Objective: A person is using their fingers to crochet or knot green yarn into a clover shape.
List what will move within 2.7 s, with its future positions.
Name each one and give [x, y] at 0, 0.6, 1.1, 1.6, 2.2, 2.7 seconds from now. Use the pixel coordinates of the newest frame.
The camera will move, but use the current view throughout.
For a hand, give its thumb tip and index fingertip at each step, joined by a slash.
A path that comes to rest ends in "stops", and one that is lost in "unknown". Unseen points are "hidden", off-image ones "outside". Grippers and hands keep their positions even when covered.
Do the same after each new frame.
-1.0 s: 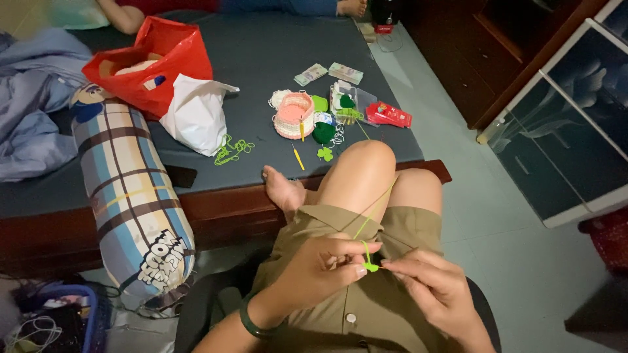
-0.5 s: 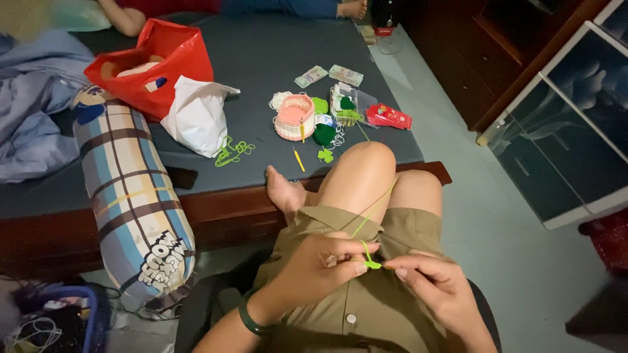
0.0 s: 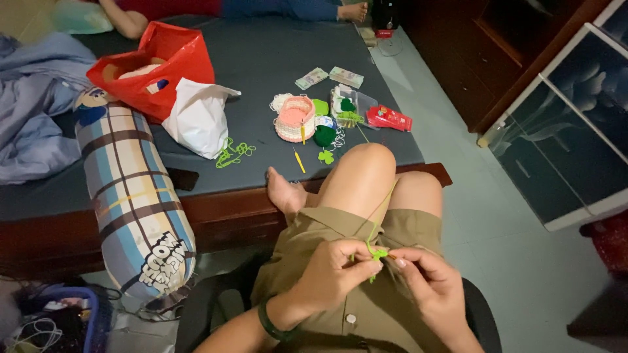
thin crochet hook: [394, 258] [390, 251] [388, 251] [383, 255] [390, 249] [380, 253]
left hand: [380, 265]/[370, 277] [375, 257]/[375, 263] [368, 260]/[369, 234] [369, 250]/[362, 258] [368, 254]/[369, 245] [362, 249]/[373, 249]
right hand: [399, 261]/[389, 257] [394, 254]/[386, 245] [390, 256]/[382, 246] [383, 257]/[373, 249] [396, 255]/[384, 247] [381, 260]/[371, 246]

